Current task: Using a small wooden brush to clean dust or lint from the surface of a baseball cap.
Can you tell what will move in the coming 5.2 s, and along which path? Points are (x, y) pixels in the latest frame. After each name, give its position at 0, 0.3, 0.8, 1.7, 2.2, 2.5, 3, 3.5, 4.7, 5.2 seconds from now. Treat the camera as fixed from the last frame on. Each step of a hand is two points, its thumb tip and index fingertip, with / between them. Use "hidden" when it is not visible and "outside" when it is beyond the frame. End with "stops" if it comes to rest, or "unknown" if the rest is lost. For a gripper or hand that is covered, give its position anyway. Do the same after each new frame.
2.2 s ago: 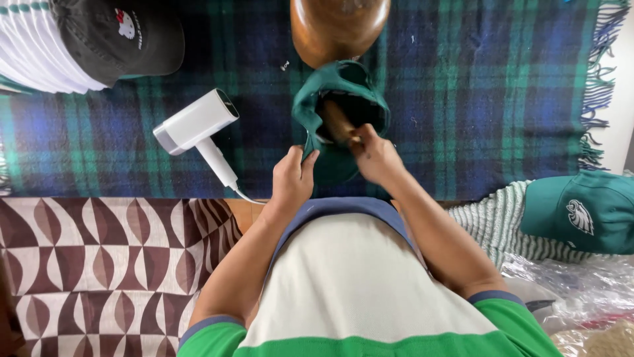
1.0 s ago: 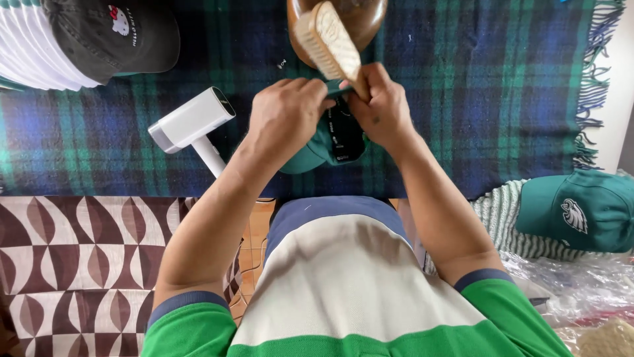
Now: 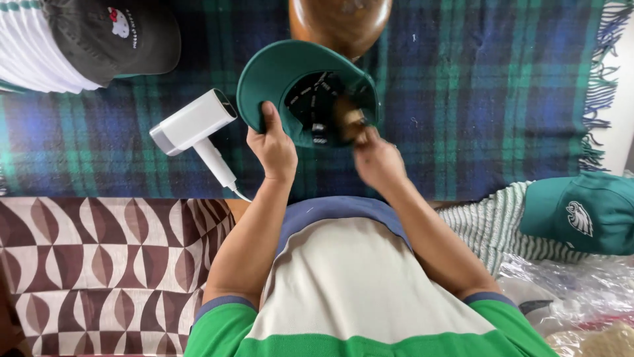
green baseball cap: (309, 94) (324, 97) (330, 82) (360, 72) (342, 106) (315, 133) (336, 123) (336, 124) (345, 4) (342, 6)
small wooden brush: (354, 123) (333, 146) (361, 135) (338, 130) (350, 121) (456, 72) (404, 132) stops
left hand: (270, 106)/(277, 102) (294, 113)/(294, 108) (297, 76)/(298, 80) (333, 47)/(334, 58) (304, 112)/(297, 91) (279, 136)/(272, 121) (307, 137)/(306, 120) (294, 173)/(311, 165) outside outside
right hand: (355, 140)/(356, 123) (339, 167)/(326, 157) (374, 158)/(377, 141) (361, 139)/(354, 122) (362, 138)/(371, 131) (442, 97)/(450, 92) (408, 127)/(414, 127) (381, 87)/(372, 87) outside outside

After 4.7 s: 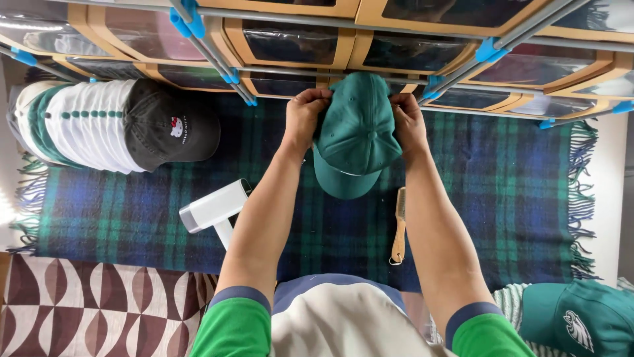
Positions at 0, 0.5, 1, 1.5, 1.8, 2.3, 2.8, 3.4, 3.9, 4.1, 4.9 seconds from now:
green baseball cap: (357, 134) (354, 134) (347, 224) (346, 220) (345, 222) (346, 217) (345, 224) (345, 221) (347, 223) (348, 224) (343, 227)
left hand: (332, 103)/(333, 94) (316, 106)/(325, 105) (309, 191)/(315, 179) (321, 171)/(327, 167) (292, 197)/(300, 202) (310, 232)/(311, 231) (335, 162)/(335, 160) (344, 158)/(339, 155) (311, 176)/(311, 169) (307, 207)/(307, 190) (331, 263)/(311, 233)
right hand: (388, 108)/(390, 103) (383, 127)/(380, 123) (377, 202)/(370, 190) (374, 177)/(367, 172) (396, 204)/(390, 200) (371, 245)/(372, 238) (364, 172)/(362, 170) (357, 170)/(357, 172) (385, 186)/(370, 183) (394, 208)/(380, 202) (411, 232)/(417, 214)

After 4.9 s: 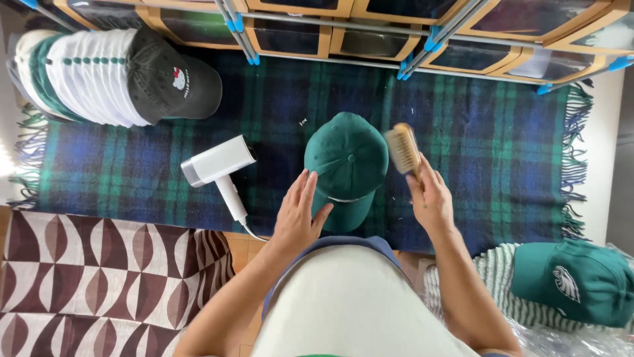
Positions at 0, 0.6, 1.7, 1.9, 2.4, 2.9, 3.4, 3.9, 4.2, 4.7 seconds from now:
small wooden brush: (407, 161) (374, 113) (395, 154) (405, 177) (396, 141) (402, 128) (399, 126) (394, 181) (398, 169) (401, 181)
left hand: (334, 205)/(315, 173) (340, 155)/(325, 140) (332, 115)/(332, 120) (341, 116)/(340, 117) (308, 144)/(317, 139) (300, 134)/(302, 123) (341, 115)/(340, 120) (343, 114)/(340, 121) (342, 122)/(335, 129) (343, 115)/(337, 123)
right hand: (411, 181)/(418, 165) (385, 131)/(385, 123) (401, 178)/(404, 160) (401, 192)/(407, 177) (397, 148)/(387, 160) (397, 154)/(401, 143) (401, 139)/(394, 140) (393, 191)/(393, 185) (394, 187)/(402, 171) (395, 195)/(391, 187)

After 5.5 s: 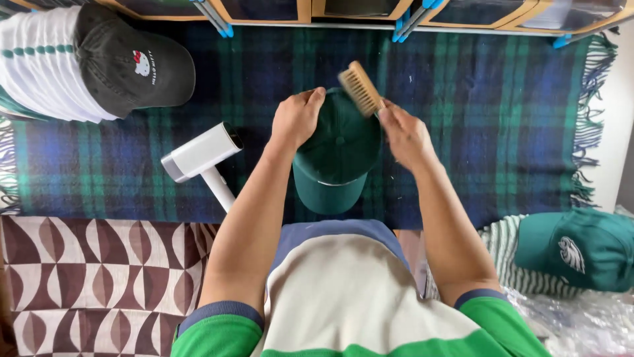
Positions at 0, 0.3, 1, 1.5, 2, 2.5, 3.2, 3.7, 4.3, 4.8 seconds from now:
small wooden brush: (369, 97) (374, 90) (392, 159) (392, 185) (389, 186) (394, 160) (413, 103) (333, 123) (324, 88) (292, 110)
left hand: (326, 92)/(325, 100) (325, 91)/(323, 102) (331, 94)/(325, 104) (327, 89)/(313, 117) (326, 93)/(323, 115) (303, 100)/(309, 104) (285, 117)/(285, 106) (317, 133)/(316, 114) (329, 76)/(318, 80) (285, 122)/(279, 120)
right hand: (379, 123)/(379, 118) (392, 111)/(388, 103) (399, 173)/(390, 173) (394, 199)/(399, 193) (395, 201)/(401, 189) (394, 176)/(387, 175) (408, 126)/(405, 131) (345, 147)/(346, 139) (346, 153)/(346, 144) (370, 112)/(364, 103)

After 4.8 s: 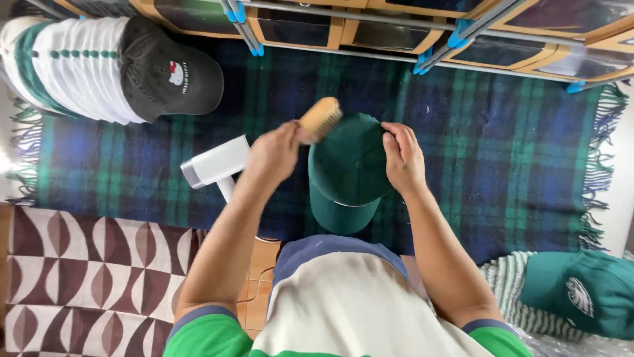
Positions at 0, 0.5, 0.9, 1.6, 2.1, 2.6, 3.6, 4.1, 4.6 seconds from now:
small wooden brush: (313, 125) (356, 160) (314, 108) (321, 139) (295, 173) (351, 169) (342, 104) (298, 185) (298, 175)
left hand: (305, 136)/(299, 134) (340, 157)/(339, 136) (308, 108)/(300, 114) (312, 158)/(307, 146) (288, 174)/(292, 168) (333, 178)/(327, 154) (344, 98)/(331, 106) (294, 197)/(288, 179) (295, 186)/(294, 173)
right hand: (388, 134)/(383, 125) (392, 128)/(387, 125) (394, 129)/(387, 126) (386, 125)/(382, 120) (369, 115)/(366, 110) (377, 124)/(372, 113) (404, 122)/(397, 127) (370, 121)/(370, 111) (375, 120)/(371, 112)

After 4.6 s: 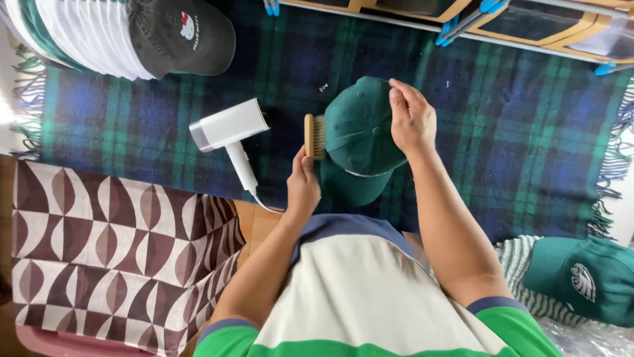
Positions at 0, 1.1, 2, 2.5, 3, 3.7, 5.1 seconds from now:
small wooden brush: (311, 145) (297, 154) (276, 133) (318, 134) (334, 161) (327, 133) (360, 136)
left hand: (307, 156)/(306, 143) (302, 167)/(299, 167) (267, 145)/(269, 143) (315, 155)/(309, 159) (323, 175)/(314, 173) (322, 156)/(317, 157) (339, 150)/(326, 158)
right hand: (397, 89)/(393, 81) (398, 88)/(393, 80) (387, 88)/(387, 77) (370, 80)/(366, 72) (373, 75)/(367, 73) (372, 74)/(369, 78) (406, 98)/(401, 84)

